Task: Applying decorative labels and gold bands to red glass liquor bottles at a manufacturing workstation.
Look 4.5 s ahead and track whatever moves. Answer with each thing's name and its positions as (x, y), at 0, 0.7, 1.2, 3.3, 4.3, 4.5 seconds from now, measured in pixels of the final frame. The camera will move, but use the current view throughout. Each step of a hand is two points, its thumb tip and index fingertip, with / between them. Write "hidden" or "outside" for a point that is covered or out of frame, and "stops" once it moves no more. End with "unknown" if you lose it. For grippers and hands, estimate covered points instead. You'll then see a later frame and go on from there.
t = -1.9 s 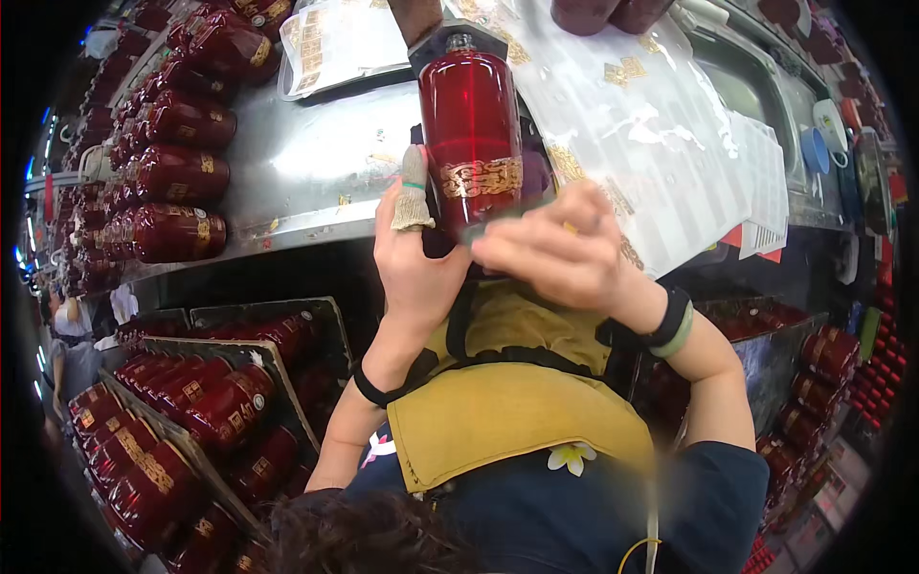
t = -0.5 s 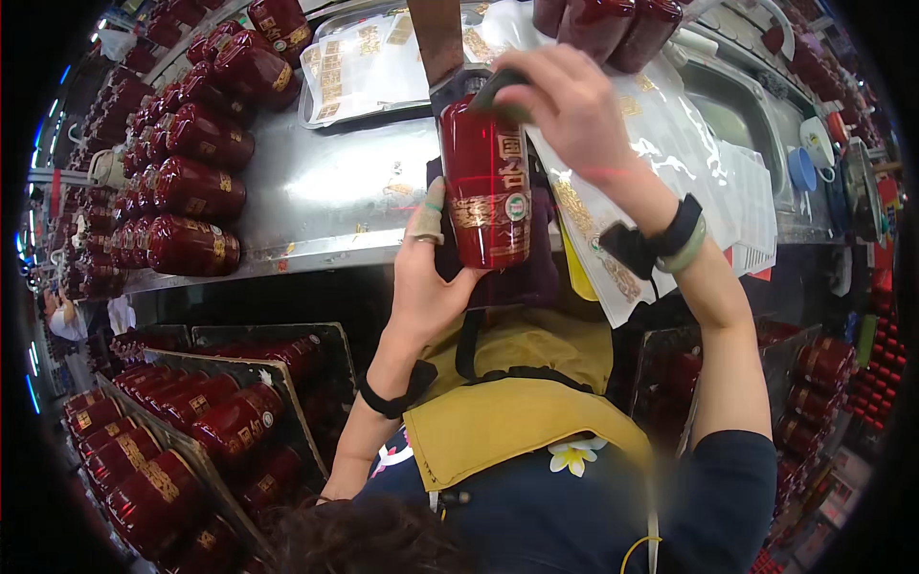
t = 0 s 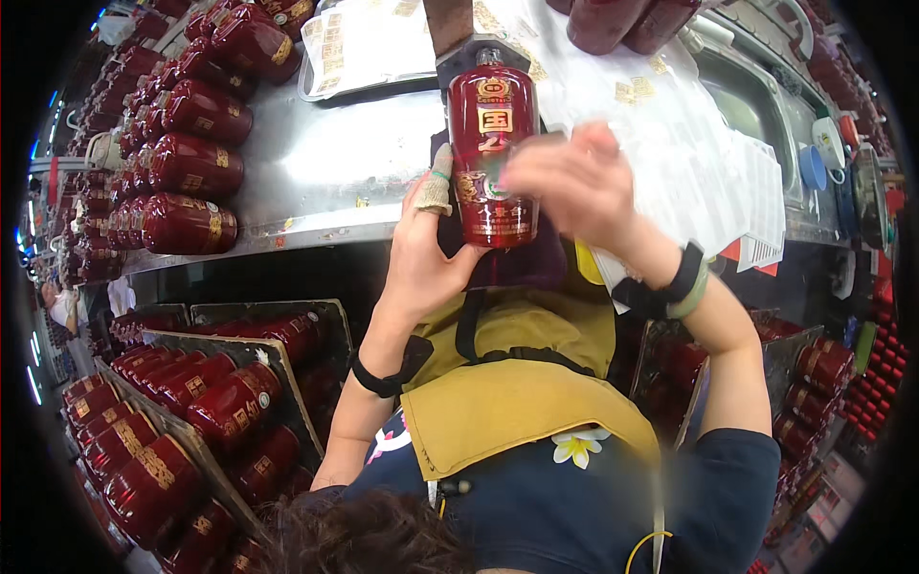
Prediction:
green squeegee card: (503, 169) (569, 201) (480, 197) (595, 186) (564, 132) (563, 132)
left hand: (482, 237)/(448, 154) (472, 236)/(464, 203) (499, 239)/(447, 167) (467, 132)/(502, 103) (477, 123)/(459, 90) (476, 121)/(456, 90)
right hand: (530, 181)/(510, 183) (569, 186)/(598, 159) (507, 229)/(487, 217) (537, 185)/(553, 143) (509, 123)/(528, 84) (505, 127)/(526, 84)

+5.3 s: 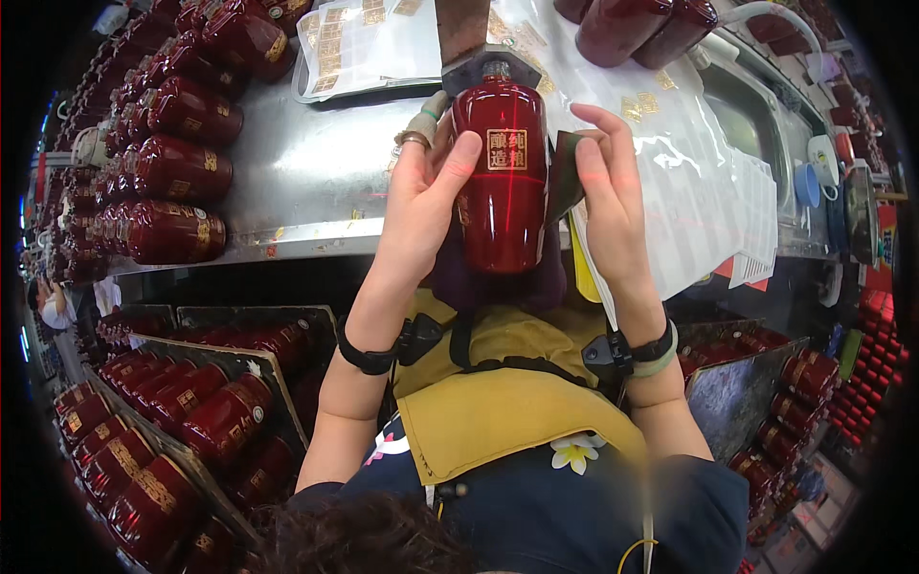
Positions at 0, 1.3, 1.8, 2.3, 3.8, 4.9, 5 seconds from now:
red glass bottle with gold labels: (501, 175) (499, 174) (500, 175) (494, 168) (512, 117) stops
green squeegee card: (569, 172) (588, 189) (568, 159) (560, 148) hidden hidden hidden
left hand: (472, 137)/(453, 98) (435, 120)/(432, 97) (489, 145)/(455, 101) (491, 142)/(455, 97) (511, 121)/(493, 110) stops
right hand: (563, 150)/(564, 119) (584, 130)/(565, 131) (518, 151)/(536, 151) (521, 145)/(535, 145) (558, 116)/(554, 126) (553, 120)/(554, 135) (551, 120)/(553, 134)

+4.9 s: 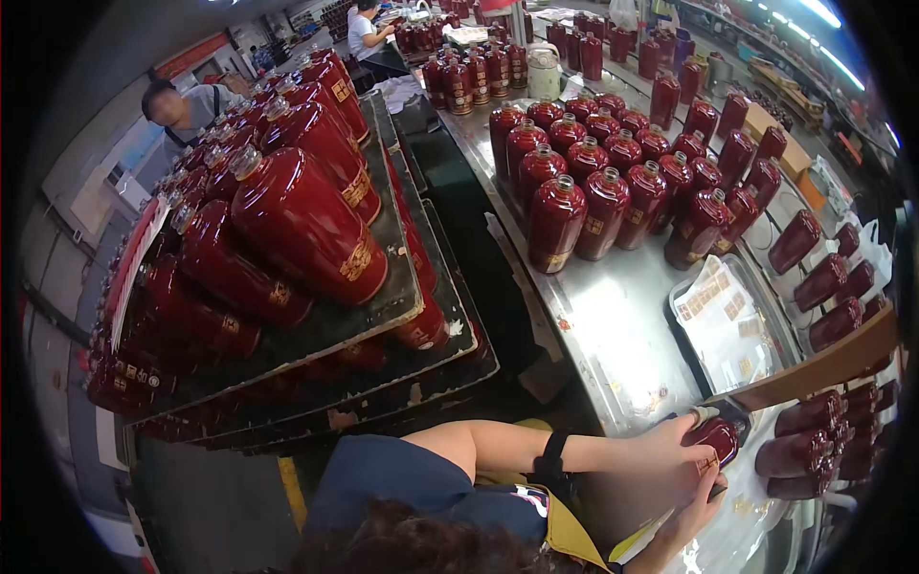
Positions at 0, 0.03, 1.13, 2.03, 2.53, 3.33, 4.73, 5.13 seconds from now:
red glass bottle with gold labels: (707, 445) (707, 445) (678, 464) stops
green squeegee card: hidden hidden (717, 487) (714, 485) (714, 484) (749, 439) (724, 474) (721, 479)
left hand: (713, 452)/(703, 433) (712, 451)/(704, 432) (705, 427)/(708, 409) (709, 444)/(713, 409) unknown
right hand: (717, 469)/(707, 475) (717, 468)/(707, 474) (719, 466)/(708, 470) (709, 457)/(703, 471) (713, 456)/(704, 470) (744, 464)/(755, 445) (706, 458)/(731, 451) (706, 456)/(723, 455)

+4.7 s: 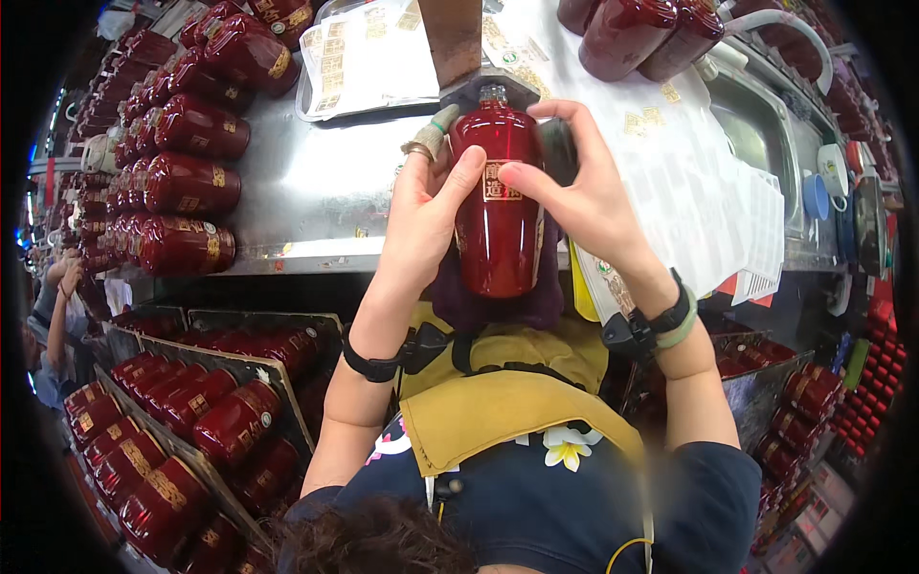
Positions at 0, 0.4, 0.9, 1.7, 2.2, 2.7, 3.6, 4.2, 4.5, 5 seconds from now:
red glass bottle with gold labels: (498, 198) (500, 201) (498, 199) (501, 197) (508, 192) (243, 122) (230, 106) stops
green squeegee card: (557, 146) (566, 151) (559, 116) (582, 97) (634, 85) (669, 185) (673, 8) hidden hidden hidden
plain red glass bottle: (625, 37) (625, 37) (625, 37) (625, 37) (625, 37) (625, 37) (630, 39) (648, 182) (581, 170) (516, 202)
left hand: (478, 150)/(459, 116) (484, 161)/(461, 113) (496, 204)/(455, 119) (494, 179)/(458, 125) (535, 166)/(511, 160) (264, 98)/(222, 104) (267, 129)/(204, 140) (626, 306)/(609, 91) (607, 263)/(543, 135) (509, 172)/(510, 167)
right hand: (506, 168)/(531, 118) (508, 161)/(535, 128) (569, 119)/(565, 82) (588, 97)/(594, 68) (620, 84)/(620, 54) (676, 182)/(690, 149) (654, 2)/outside (727, 140)/(705, 99) (665, 154)/(626, 116) (540, 190)/(559, 131)

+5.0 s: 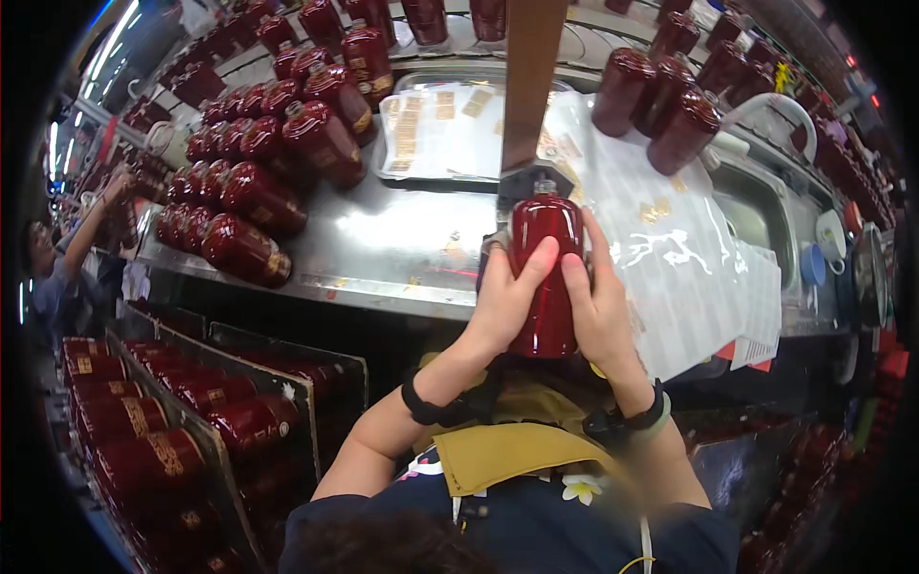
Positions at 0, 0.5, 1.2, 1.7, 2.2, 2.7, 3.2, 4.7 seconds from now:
plain red glass bottle: (425, 19) (425, 19) (401, 0) (431, 3) outside (356, 73) (353, 180) (340, 168)
plain red glass bottle: (488, 17) (488, 17) (488, 17) (499, 12) outside (624, 35) (399, 256) (330, 241)
plain red glass bottle: hidden hidden (521, 12) (553, 23) (582, 5) (695, 66) (538, 223) hidden
left hand: (548, 242)/(547, 241) (531, 236)/(488, 184) (445, 28)/(404, 18) (457, 22)/(417, 20) (495, 3)/outside (439, 77)/(389, 68) (407, 199)/(352, 166) (381, 257)/(331, 229)
right hand: (570, 257)/(587, 214) (593, 237)/(595, 198) outside outside outside outside (434, 129)/(475, 117) (329, 241)/(332, 226)

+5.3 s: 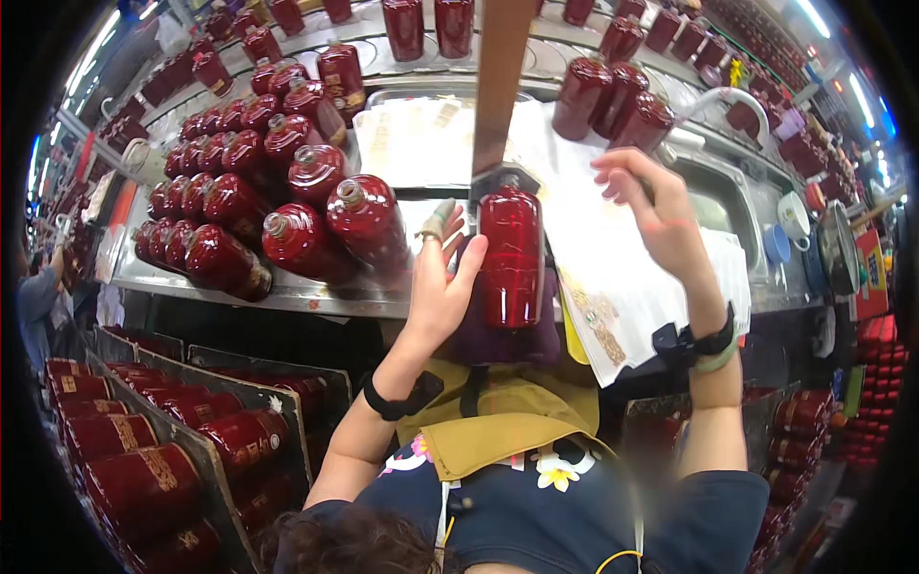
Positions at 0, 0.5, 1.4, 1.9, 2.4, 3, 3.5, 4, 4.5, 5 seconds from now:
plain red glass bottle: (511, 255) (504, 255) (494, 250) (491, 251) (490, 251) (490, 250) (479, 248) (475, 247) (484, 253) (481, 258)
white paper cover sheet: (729, 273) (729, 273) (720, 281) (716, 270) (710, 265) (792, 339) (751, 330) (739, 324) hidden hidden
sheet of gold decals: hidden hidden hidden hidden hidden (717, 275) (717, 275) (717, 275) (706, 272) (690, 251)
left hand: (479, 243)/(452, 203) (534, 245)/(493, 202) (521, 235)/(477, 183) (517, 234)/(471, 186) (517, 234)/(471, 185) (516, 231)/(469, 184) (506, 230)/(462, 188) (502, 227)/(458, 185) (509, 232)/(462, 183) (516, 248)/(477, 197)
right hand: (609, 174)/(597, 166) (592, 253)/(583, 246) (729, 289)/(731, 283) (698, 234)/(691, 225) (711, 239)/(710, 236) (834, 324)/(834, 320) (765, 337)/(764, 331) (741, 326)/(739, 321) (722, 258)/(732, 270) (686, 208)/(690, 208)

